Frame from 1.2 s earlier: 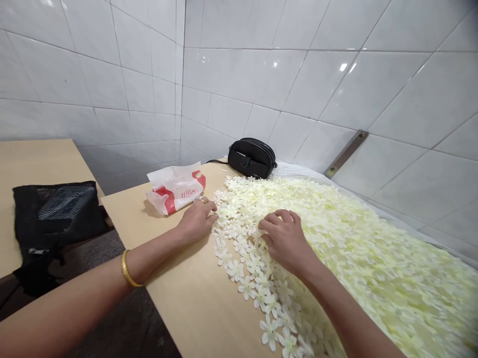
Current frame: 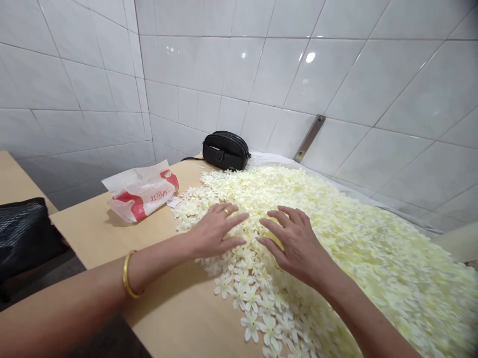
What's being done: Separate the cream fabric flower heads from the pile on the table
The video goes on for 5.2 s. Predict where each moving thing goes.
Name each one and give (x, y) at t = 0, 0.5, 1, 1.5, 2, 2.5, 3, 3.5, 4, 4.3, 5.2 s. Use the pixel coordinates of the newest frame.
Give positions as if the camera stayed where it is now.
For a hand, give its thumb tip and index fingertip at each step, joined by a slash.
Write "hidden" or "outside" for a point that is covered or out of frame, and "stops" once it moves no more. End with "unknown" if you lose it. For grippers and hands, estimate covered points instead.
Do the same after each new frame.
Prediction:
cream fabric flower head: hidden hidden hidden hidden (237, 235) (246, 243) (237, 250) (236, 247) hidden hidden hidden
left hand: (243, 240)/(245, 220) (223, 234)/(224, 230) (224, 244)/(228, 220) (234, 251)/(233, 247) (238, 238)/(232, 241) (254, 248)/(252, 230) (242, 243)/(230, 240) (233, 240)/(221, 239) (230, 255)/(228, 261) (196, 223)/(200, 213) (196, 225)/(194, 230)
right hand: (263, 237)/(260, 227) (276, 250)/(272, 239) (267, 272)/(262, 255) (267, 279)/(263, 267) (285, 271)/(273, 266) (250, 241)/(253, 254) (241, 242)/(247, 259) (244, 241)/(252, 262) (249, 249)/(244, 256) (215, 238)/(209, 224) (239, 235)/(234, 242)

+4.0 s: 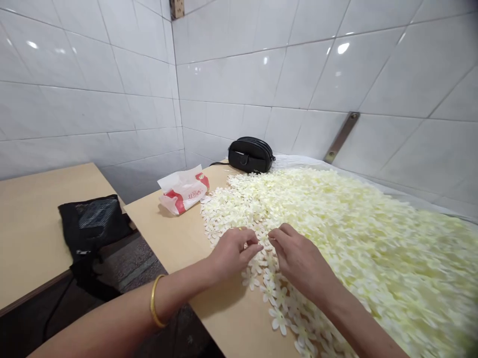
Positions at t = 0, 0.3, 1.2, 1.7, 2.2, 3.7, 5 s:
left hand: (257, 244)/(255, 249) (225, 217)/(228, 209) (225, 218)/(224, 222) (249, 204)/(251, 200) (255, 215)/(255, 215) stops
right hand: (275, 240)/(270, 247) (242, 230)/(237, 217) (264, 229)/(260, 235) (265, 209)/(258, 208) (253, 193)/(248, 191) (244, 189)/(243, 193) (244, 193)/(244, 197)

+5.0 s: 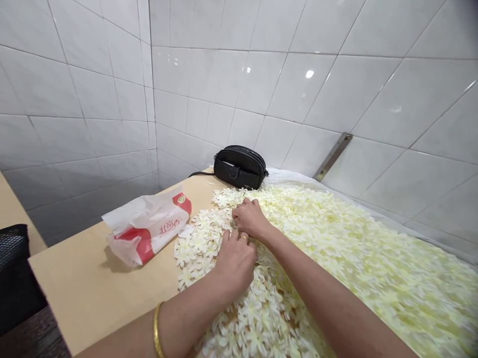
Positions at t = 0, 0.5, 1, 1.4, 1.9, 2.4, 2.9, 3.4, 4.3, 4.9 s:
cream fabric flower head: hidden (283, 224) outside outside outside outside outside hidden hidden hidden
left hand: (254, 256)/(251, 255) (258, 240)/(256, 246) outside outside outside outside (464, 350)/(432, 347) (435, 318)/(417, 310) outside/(279, 352) (264, 351)/(272, 351)
right hand: (238, 220)/(237, 225) (287, 225)/(284, 231) outside outside outside outside outside outside/(463, 337) (323, 330)/(315, 330) (302, 310)/(300, 321)

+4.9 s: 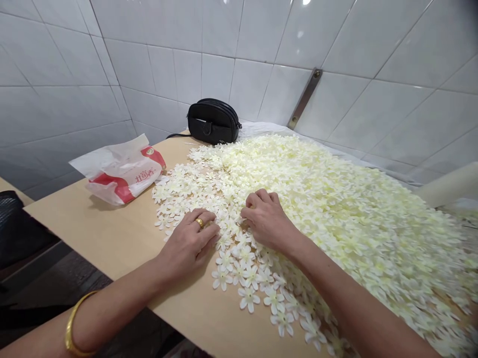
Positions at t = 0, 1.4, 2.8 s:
left hand: (215, 235)/(222, 237) (313, 215)/(310, 225) (319, 217)/(304, 227)
right hand: (250, 217)/(249, 224) (322, 215)/(316, 217) (323, 212)/(322, 226)

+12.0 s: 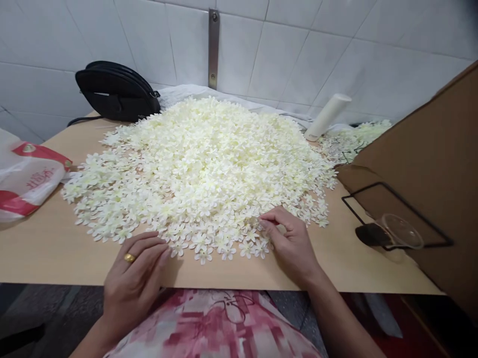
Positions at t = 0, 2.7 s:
cream fabric flower head: (263, 220) (317, 197)
right hand: (264, 220)/(258, 224) (320, 203)/(321, 198)

